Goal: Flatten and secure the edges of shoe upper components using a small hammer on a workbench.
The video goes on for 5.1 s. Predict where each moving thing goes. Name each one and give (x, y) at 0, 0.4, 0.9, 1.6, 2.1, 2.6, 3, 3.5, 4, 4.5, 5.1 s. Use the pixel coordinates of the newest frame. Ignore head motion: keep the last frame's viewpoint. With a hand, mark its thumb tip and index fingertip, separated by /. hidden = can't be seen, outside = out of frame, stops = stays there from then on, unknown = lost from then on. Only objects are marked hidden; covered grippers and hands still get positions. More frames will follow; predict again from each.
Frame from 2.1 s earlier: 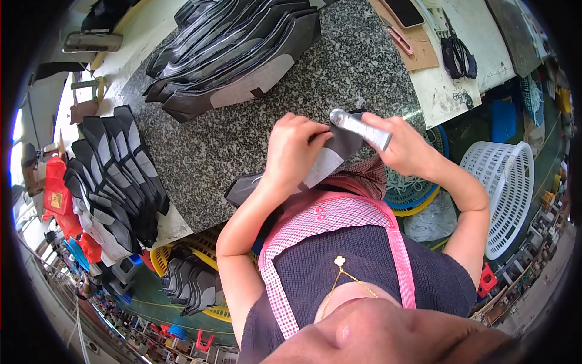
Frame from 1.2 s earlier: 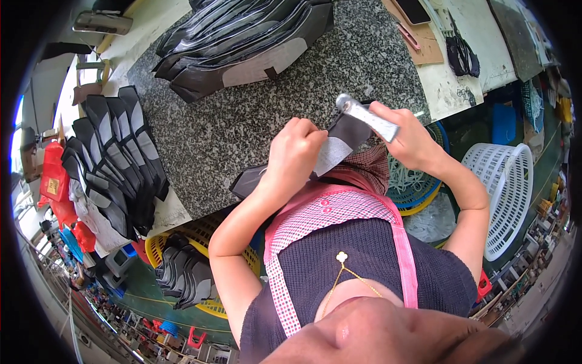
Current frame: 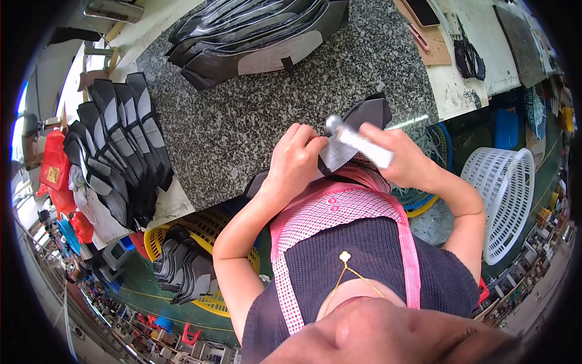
small metal hammer with wooden handle: (358, 142) (386, 110) (387, 104) (368, 128) (370, 125) (373, 126) (376, 124) (390, 116) (376, 119) (358, 136) (355, 127)
black and grey shoe upper piece: (324, 162) (354, 133) (354, 135) (355, 138) (354, 138) (373, 108) (372, 108) (378, 108) (374, 109) stops
left hand: (318, 148)/(324, 141) (353, 112)/(352, 103) (345, 128)/(349, 119) (329, 142)/(331, 133) (319, 154)/(320, 147) (338, 123)/(343, 113) (341, 135)/(334, 117) (330, 137)/(337, 125) (329, 138)/(332, 127) (326, 137)/(324, 129) (317, 142)/(309, 139)
right hand: (366, 152)/(367, 141) (387, 120)/(385, 110) (393, 113)/(392, 113) (374, 141)/(372, 134) (373, 137)/(372, 129) (384, 136)/(381, 126) (378, 135)/(378, 123) (390, 129)/(387, 118) (383, 136)/(379, 125) (368, 145)/(365, 136) (362, 137)/(360, 129)

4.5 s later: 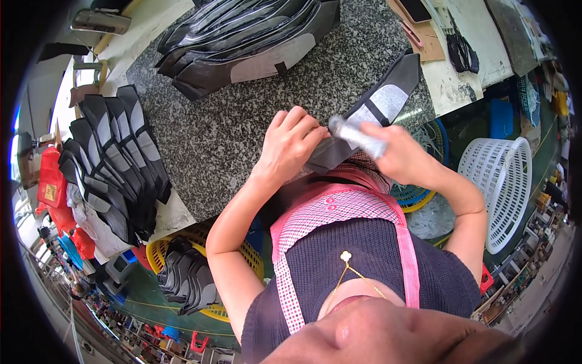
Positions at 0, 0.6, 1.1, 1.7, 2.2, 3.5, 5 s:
small metal hammer with wooden handle: (357, 136) (354, 128) (344, 142) (344, 134) (409, 81) (269, 30) (242, 31)
black and grey shoe upper piece: (373, 112) (367, 111) (366, 112) (365, 111) (336, 143) hidden hidden
left hand: (325, 139)/(322, 132) (316, 145)/(308, 141) (317, 150)/(313, 145) (340, 170)/(343, 148) (312, 162)/(316, 141) (254, 67)/(227, 72) (232, 69)/(206, 73)
right hand: (368, 145)/(364, 136) (362, 138)/(359, 130) (354, 148)/(346, 132) (353, 145)/(351, 135) (417, 88)/(402, 98) (250, 43)/(273, 38) (217, 60)/(224, 45)

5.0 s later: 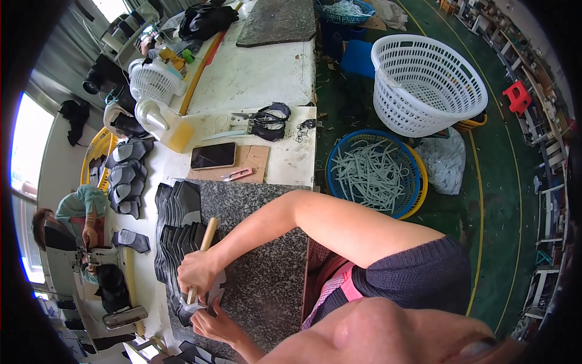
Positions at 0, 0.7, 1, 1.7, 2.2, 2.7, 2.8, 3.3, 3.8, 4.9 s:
small metal hammer with wooden handle: (196, 278) (195, 279) (194, 283) (187, 283) (194, 317) (287, 256) (299, 242) (311, 223) (286, 224) (285, 229)
black and grey shoe upper piece: hidden hidden (231, 278) (298, 252) (284, 278) (295, 292) (295, 287) (298, 290) (302, 291) (306, 287)
left hand: (215, 298)/(208, 310) (235, 290)/(226, 298) (254, 273)/(245, 278) (298, 267)/(287, 266) (279, 280)/(261, 276) (290, 269)/(273, 264) (291, 260)/(274, 254) (282, 252)/(277, 249) (284, 259)/(280, 250) (291, 264)/(285, 255)
right hand: (205, 301)/(199, 291) (207, 296)/(197, 292) (207, 300)/(196, 292) (209, 306)/(192, 293) (206, 330)/(205, 316) (301, 258)/(296, 255) (310, 243)/(307, 238) (316, 230)/(319, 225) (294, 227)/(289, 225) (291, 234)/(286, 231)

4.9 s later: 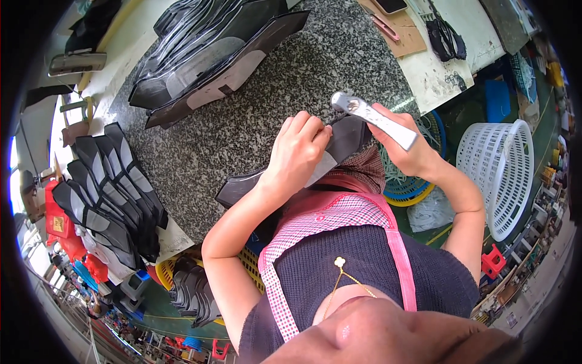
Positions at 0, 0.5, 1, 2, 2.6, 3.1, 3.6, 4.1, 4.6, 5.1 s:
small metal hammer with wooden handle: (374, 119) (355, 142) (351, 137) (384, 110) (356, 119) (359, 125) (335, 151) (338, 144) (339, 152) (333, 143)
black and grey shoe upper piece: (300, 173) (302, 176) (298, 181) (316, 160) (330, 149) (331, 150) (333, 152) (331, 154) (340, 131) (339, 134)
left hand: (323, 144)/(328, 131) (317, 143)/(317, 136) (307, 158)/(308, 152) (310, 144)/(311, 138) (313, 151)/(316, 135) (308, 161)/(309, 148) (296, 171)/(298, 159) (291, 184)/(290, 173) (305, 160)/(302, 152) (296, 169)/(295, 160)
right hand: (374, 130)/(370, 120) (364, 149)/(363, 138) (354, 150)/(358, 143) (368, 126)/(364, 116) (360, 133)/(355, 116) (353, 142)/(351, 132) (340, 158)/(336, 150) (337, 162)/(333, 151) (343, 155)/(340, 143) (340, 156)/(337, 145)

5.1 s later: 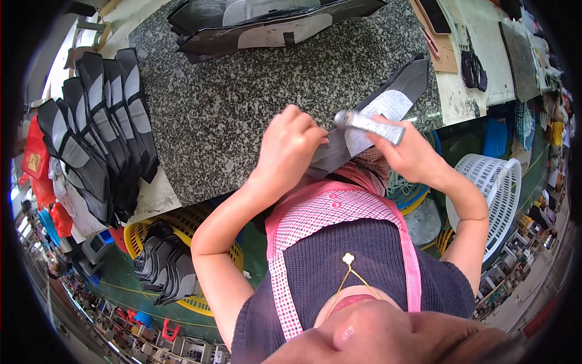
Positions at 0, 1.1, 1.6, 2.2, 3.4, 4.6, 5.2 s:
small metal hammer with wooden handle: (369, 126) (358, 138) (349, 143) (469, 85) outside (403, 143) (419, 109)
black and grey shoe upper piece: (375, 120) (373, 117) (378, 114) (271, 76) hidden (69, 146) (69, 146)
black and grey shoe upper piece: (284, 31) (284, 31) (284, 31) (284, 31) (330, 130) (325, 151) (329, 156)
left hand: (322, 144)/(325, 135) (316, 154)/(314, 145) (333, 167)/(334, 151) (216, 144)/(207, 120) (318, 123)/(318, 111) (364, 114)/(364, 103) (364, 112)/(368, 109)
right hand: (373, 140)/(370, 130) (358, 153)/(356, 141) (354, 152)/(355, 142) (471, 96)/(451, 101) (243, 4)/outside (404, 152)/(403, 147) (417, 122)/(413, 119)

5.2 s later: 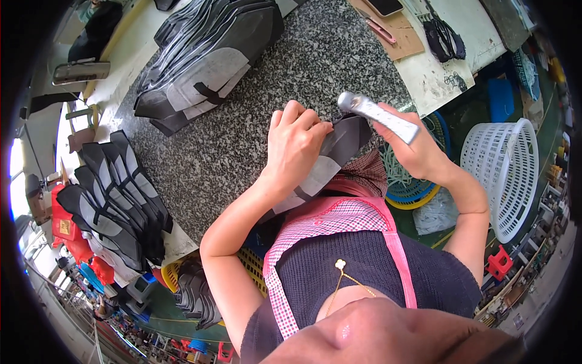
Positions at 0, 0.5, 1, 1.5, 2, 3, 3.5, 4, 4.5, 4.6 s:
small metal hammer with wooden handle: (377, 116) (363, 136) (369, 131) (354, 145) (366, 137) (375, 111) (379, 121) (347, 152) (337, 150) (340, 158)
black and grey shoe upper piece: (303, 185) (309, 182) (306, 181) (307, 192) (308, 185) (333, 154) (334, 157) stops
left hand: (327, 133)/(330, 128) (326, 143)/(328, 135) (322, 151)/(324, 143) (314, 160)/(314, 153) (313, 172)/(319, 156) (328, 137)/(326, 127) (322, 154)/(327, 137) (306, 170)/(312, 153) (299, 177)/(301, 167) (303, 179)/(302, 173)
right hand: (377, 131)/(376, 127) (372, 140)/(367, 131) (367, 144)/(357, 124) (361, 153)/(357, 144) (361, 159)/(351, 137) (373, 120)/(369, 113) (373, 144)/(366, 126) (357, 157)/(351, 144) (350, 164)/(341, 155) (343, 169)/(338, 158)

